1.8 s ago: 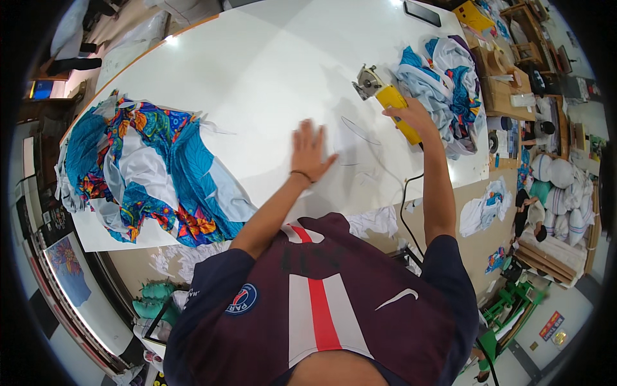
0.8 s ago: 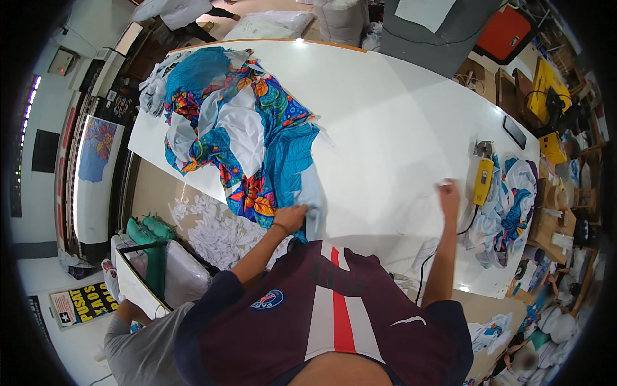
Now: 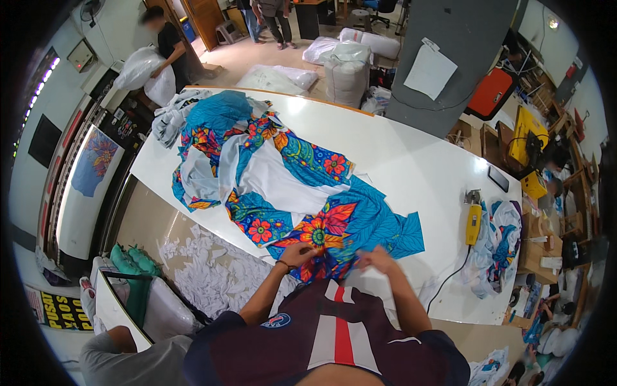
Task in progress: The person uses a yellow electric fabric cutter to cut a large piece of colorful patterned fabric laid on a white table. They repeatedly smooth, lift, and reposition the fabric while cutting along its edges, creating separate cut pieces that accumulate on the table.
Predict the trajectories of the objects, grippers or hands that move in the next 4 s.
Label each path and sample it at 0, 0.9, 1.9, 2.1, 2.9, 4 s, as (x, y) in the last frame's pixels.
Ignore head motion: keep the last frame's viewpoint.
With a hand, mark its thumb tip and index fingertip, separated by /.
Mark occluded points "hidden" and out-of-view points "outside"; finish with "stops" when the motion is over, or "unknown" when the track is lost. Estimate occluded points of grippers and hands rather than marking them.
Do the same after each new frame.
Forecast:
large floral printed fabric sheet: (308, 203) (325, 195) (339, 150) (342, 120) (358, 189) (336, 188)
left hand: (317, 251)/(314, 251) (316, 231)/(318, 218) (183, 65)/(184, 61) (141, 71)/(142, 63) (218, 217)/(222, 208) (305, 262)/(309, 247)
right hand: (358, 254)/(360, 261) (380, 214)/(387, 200) (506, 135)/(500, 125) (540, 163)/(542, 148) (443, 252)/(443, 234) (462, 222)/(462, 226)

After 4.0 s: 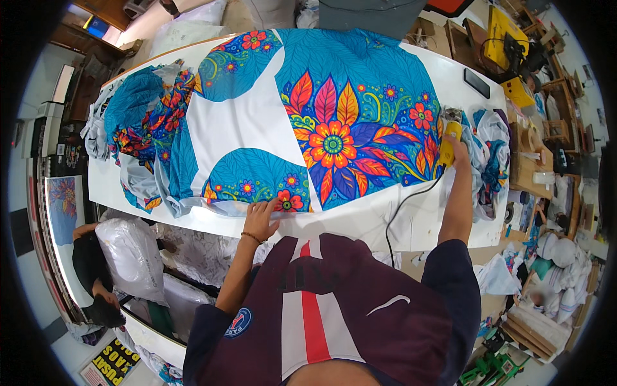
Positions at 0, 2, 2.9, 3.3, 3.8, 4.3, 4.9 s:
yellow electric fabric cutter: (450, 138) (355, 264) (349, 247) (341, 228) (331, 194) (318, 153) (306, 107)
large floral printed fabric sheet: (284, 130) (278, 163) (268, 162) (266, 161) (258, 158) (249, 151) (240, 151)
left hand: (278, 221)/(276, 203) (283, 222)/(266, 196) (273, 214)/(257, 191) (272, 214)/(257, 193) (272, 216)/(257, 195) (274, 220)/(260, 201) (278, 225)/(264, 204)
right hand: (445, 135)/(444, 138) (357, 278)/(373, 263) (352, 256)/(369, 247) (347, 239)/(364, 228) (337, 207)/(357, 191) (325, 168)/(345, 151) (310, 125)/(329, 109)

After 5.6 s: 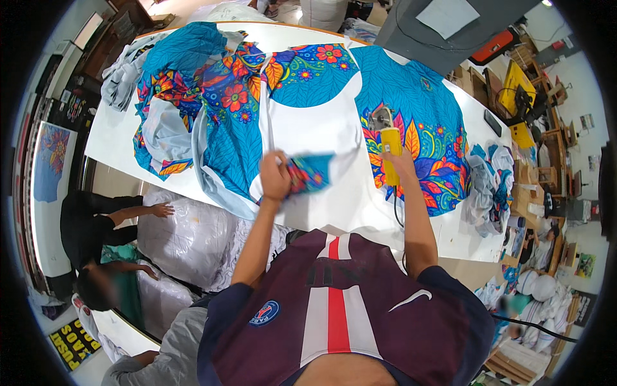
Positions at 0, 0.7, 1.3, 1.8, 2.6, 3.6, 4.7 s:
yellow electric fabric cutter: (389, 141) (442, 203) (404, 218) (393, 213) (380, 171) (388, 145) (363, 94)
large floral printed fabric sheet: (275, 125) (284, 152) stops
left hand: (284, 162)/(283, 157) (310, 208)/(301, 196) (325, 168)/(310, 143) (335, 184)/(330, 181) (325, 183)/(321, 180) (325, 185)/(321, 181) (326, 189)/(320, 185)
right hand: (381, 155)/(385, 150) (429, 210)/(435, 205) (392, 232)/(401, 223) (382, 229)/(398, 221) (372, 188)/(390, 181) (386, 164)/(400, 151) (367, 116)/(371, 98)

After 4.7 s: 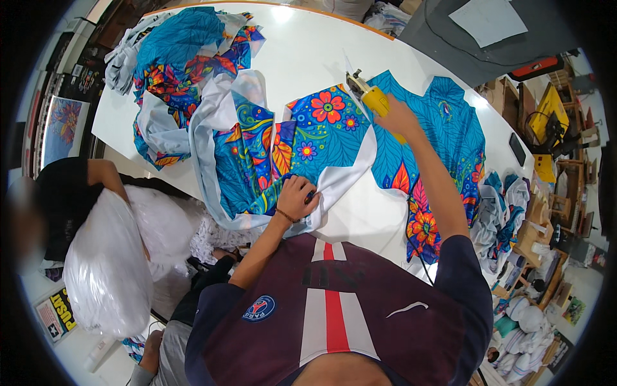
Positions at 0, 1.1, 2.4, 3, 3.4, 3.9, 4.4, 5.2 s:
yellow electric fabric cutter: (373, 98) (458, 219) (463, 193) (461, 202) stops
large floral printed fabric sheet: (278, 154) (261, 151) (261, 156) (308, 163) (320, 166) (292, 173) (324, 227) (358, 236)
left hand: (319, 195)/(313, 191) (407, 144)/(402, 138) (308, 179)/(301, 166) (347, 219)/(350, 198) (294, 217)/(295, 206) (340, 187)/(333, 177) (276, 283)/(288, 266) (316, 210)/(346, 183)
right hand: (377, 120)/(387, 99) (454, 217)/(456, 211) (460, 195)/(468, 199) (415, 198)/(417, 194) (426, 210)/(422, 204) (350, 217)/(352, 211) (334, 219)/(328, 216) (332, 206)/(339, 187)

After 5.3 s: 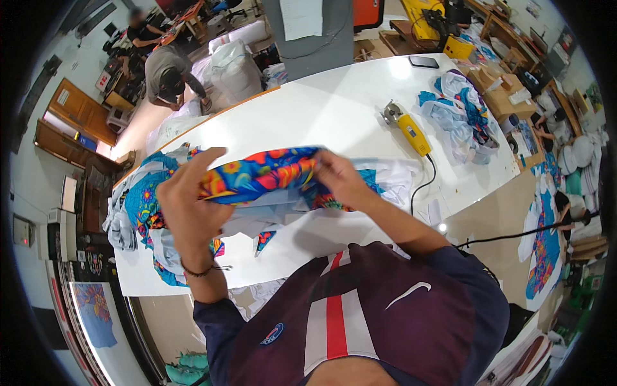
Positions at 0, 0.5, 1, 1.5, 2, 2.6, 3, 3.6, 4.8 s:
yellow electric fabric cutter: (411, 131) (411, 131) (411, 131) (411, 131) (411, 131) (408, 127) (408, 128) (413, 170) (408, 231)
large floral printed fabric sheet: (280, 183) (306, 152) (268, 132) (284, 181) (283, 177) (274, 179) (274, 178) (277, 175) (294, 181)
left hand: (238, 184)/(223, 152) (137, 152)/(128, 135) (100, 130)/(94, 123) (148, 267)/(144, 257) (197, 269)/(188, 264) (268, 218)/(245, 206) (276, 227)/(243, 214) (290, 231)/(261, 215) (293, 233)/(273, 220)
right hand: (310, 167)/(303, 167) (417, 85)/(414, 68) (408, 35)/(398, 22) (426, 181)/(417, 169) (389, 195)/(383, 186) (410, 147)/(422, 143) (406, 133)/(411, 136) (411, 184)/(411, 175) (407, 253)/(419, 237)

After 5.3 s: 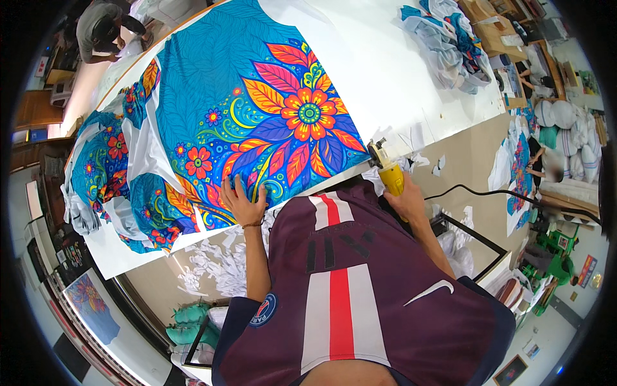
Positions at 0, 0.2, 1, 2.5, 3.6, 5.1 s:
yellow electric fabric cutter: (389, 174) (383, 162) (347, 79) (355, 49) (386, 101) (364, 79)
left hand: (261, 186)/(237, 176) (262, 185)/(239, 176) (264, 186)/(243, 178) (287, 194)/(267, 164) (295, 141)/(268, 115) (323, 168)/(324, 145)
right hand: (386, 191)/(399, 178) (382, 180)/(396, 167) (351, 99)/(365, 88) (350, 75)/(361, 68) (386, 126)/(395, 114) (375, 102)/(379, 84)

